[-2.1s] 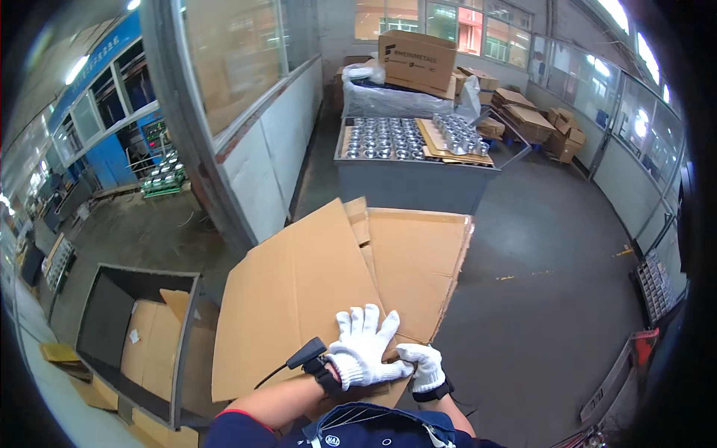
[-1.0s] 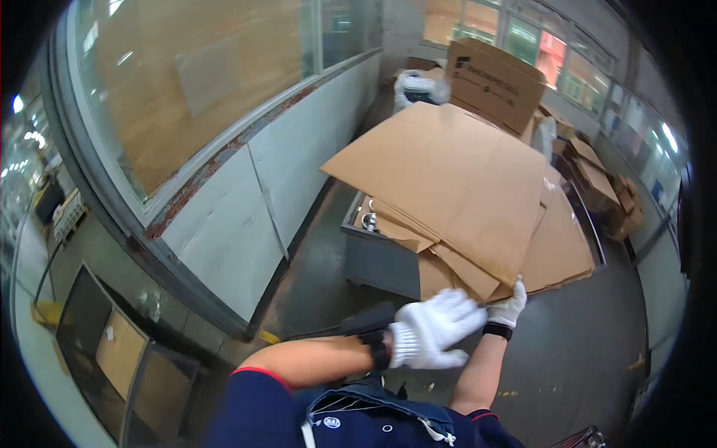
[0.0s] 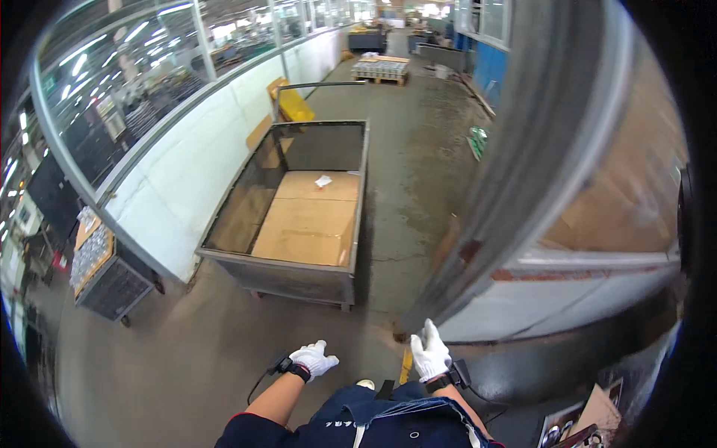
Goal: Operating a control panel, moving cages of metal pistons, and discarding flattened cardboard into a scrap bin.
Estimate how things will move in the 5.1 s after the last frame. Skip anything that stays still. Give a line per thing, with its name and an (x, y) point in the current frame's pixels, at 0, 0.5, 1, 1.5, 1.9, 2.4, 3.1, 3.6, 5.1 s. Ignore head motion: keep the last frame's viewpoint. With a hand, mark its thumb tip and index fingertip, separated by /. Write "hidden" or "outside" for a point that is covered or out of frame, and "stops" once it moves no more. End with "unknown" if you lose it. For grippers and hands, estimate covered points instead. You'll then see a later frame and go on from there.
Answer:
gray cardboard-lined bin cart: (297, 213) (297, 213) (297, 213) (297, 213) (297, 213) (297, 213) (297, 213) (297, 213) (312, 211)
left hand: (337, 361)/(321, 348) (284, 412)/(278, 414) (214, 385)/(203, 390) (167, 284)/(163, 286) (159, 267)/(158, 273) (193, 210)/(196, 214) (241, 143)/(241, 145) (268, 113)/(270, 116) (347, 103)/(349, 104)
right hand: (414, 341)/(429, 326) (371, 327)/(385, 310) (297, 278)/(313, 260) (251, 240)/(270, 230) (224, 217)/(245, 212) (240, 224)/(261, 223) (284, 140)/(301, 139) (294, 105)/(307, 108) (291, 110)/(287, 112)

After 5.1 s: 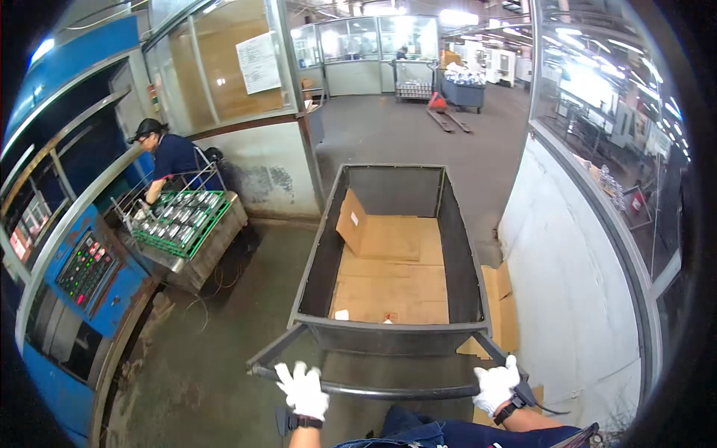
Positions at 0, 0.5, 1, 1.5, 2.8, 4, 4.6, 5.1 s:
gray cardboard-lined bin cart: (392, 255) (386, 239) (388, 202) (397, 175) (429, 132) (439, 118) (457, 129) (457, 129)
left hand: (321, 387)/(316, 371) (283, 324)/(284, 320) (300, 233)/(304, 229) (324, 183)/(325, 178) (397, 120)/(396, 122) (377, 112)/(376, 116) (357, 108)/(356, 110) (360, 96)/(358, 98)
right hand: (472, 392)/(476, 377) (424, 354)/(418, 342) (411, 254)/(407, 245) (403, 195)/(403, 190) (447, 134)/(447, 135) (422, 106)/(430, 111) (390, 81)/(395, 81) (383, 84)/(388, 86)

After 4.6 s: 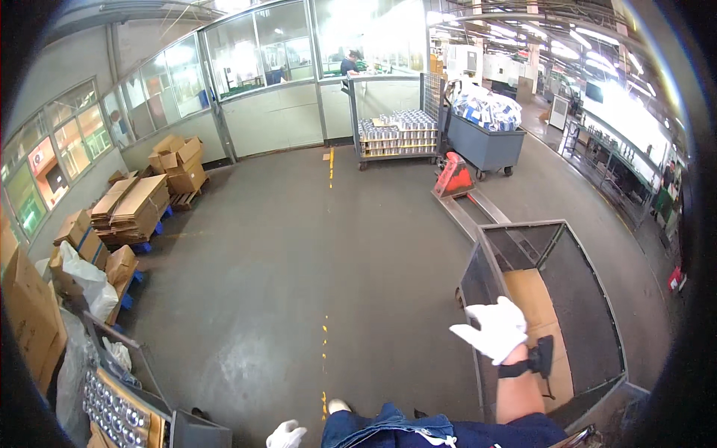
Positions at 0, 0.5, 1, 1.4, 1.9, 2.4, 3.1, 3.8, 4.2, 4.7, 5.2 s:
wire cage cart of metal pistons: (395, 123) (395, 123) (395, 123) (395, 123) (395, 123) (395, 123) (384, 121) (381, 122) (380, 121) (374, 118) (374, 116)
left hand: (300, 429)/(298, 423) (292, 288)/(288, 285) (280, 286)/(277, 291) (276, 265)/(272, 266) (293, 173)/(289, 175) (294, 190)/(293, 195) (304, 153)/(301, 157) (284, 174)/(281, 178) (326, 105)/(326, 99) (333, 98)/(335, 98) (331, 101)/(333, 98)
right hand: (456, 329)/(474, 312) (379, 244)/(398, 244) (361, 175)/(374, 176) (334, 149)/(346, 148) (343, 121)/(356, 122) (335, 92)/(346, 85) (351, 100)/(352, 101) (351, 102)/(352, 102) (341, 103)/(344, 106) (332, 100)/(336, 103) (330, 100)/(334, 103)

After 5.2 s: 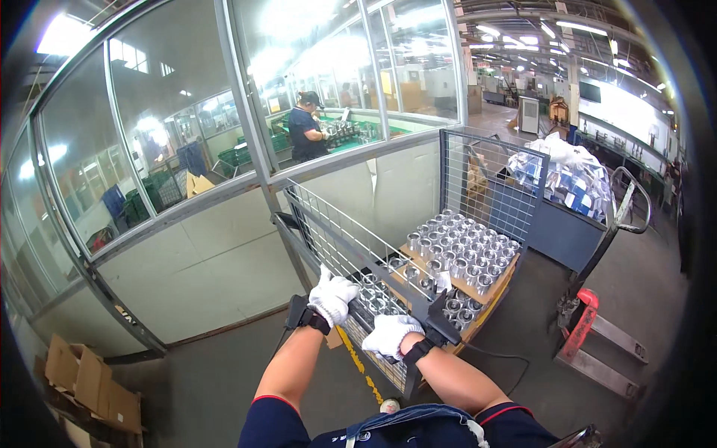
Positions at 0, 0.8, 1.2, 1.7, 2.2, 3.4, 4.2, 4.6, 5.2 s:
wire cage cart of metal pistons: (423, 267) (428, 275) (431, 276) (442, 296) (453, 317) (498, 375) (536, 382) (545, 374) (564, 389)
left hand: (346, 311)/(352, 298) (289, 237)/(278, 231) (286, 233)/(284, 231) (281, 253)/(278, 253) (309, 321)/(315, 315) outside outside outside unknown
right hand: (368, 344)/(382, 344) (396, 369)/(414, 369) (413, 366)/(423, 362) (482, 387)/(479, 387) (547, 399)/(548, 397) (618, 403)/(618, 398) unknown

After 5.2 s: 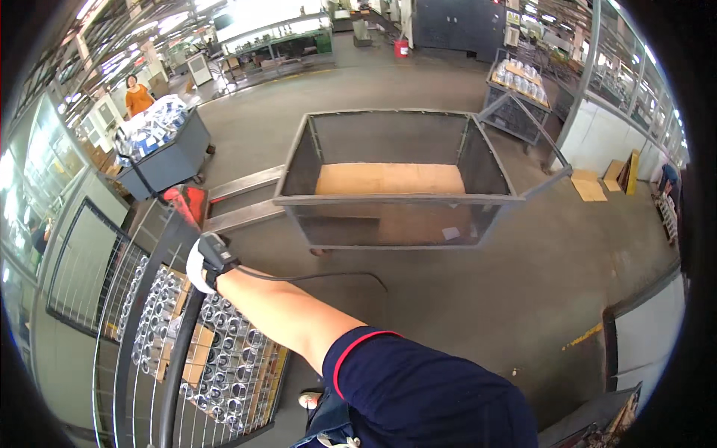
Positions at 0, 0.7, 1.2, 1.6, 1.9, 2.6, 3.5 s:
wire cage cart of metal pistons: (185, 336) (310, 350) (409, 327) (435, 378) (433, 390) (448, 377) (539, 341)
left hand: outside outside outside outside outside (473, 441)/(467, 441) (557, 418)/(551, 423)
right hand: (203, 270)/(207, 269) (328, 246)/(327, 244) (431, 239)/(431, 237) (467, 216)/(458, 215) (467, 219)/(459, 213) (445, 183)/(438, 179) (509, 202)/(495, 206)

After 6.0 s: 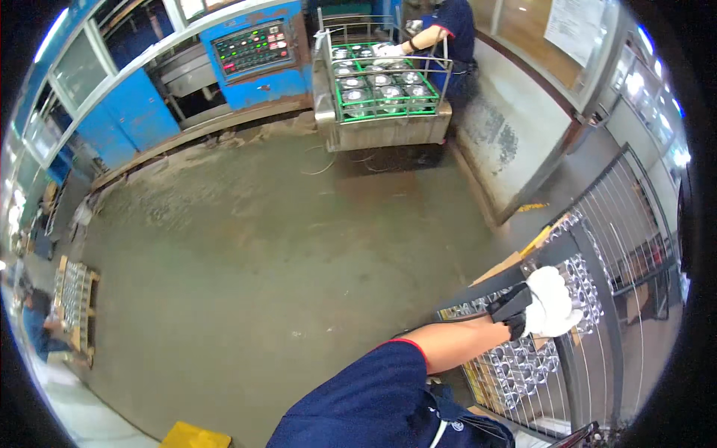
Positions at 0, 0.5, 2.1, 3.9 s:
wire cage cart of metal pistons: (560, 319) (542, 339) (519, 413) outside
left hand: (574, 312)/(556, 313) (519, 339)/(485, 327) (431, 267)/(408, 244) (117, 364)/(110, 344)

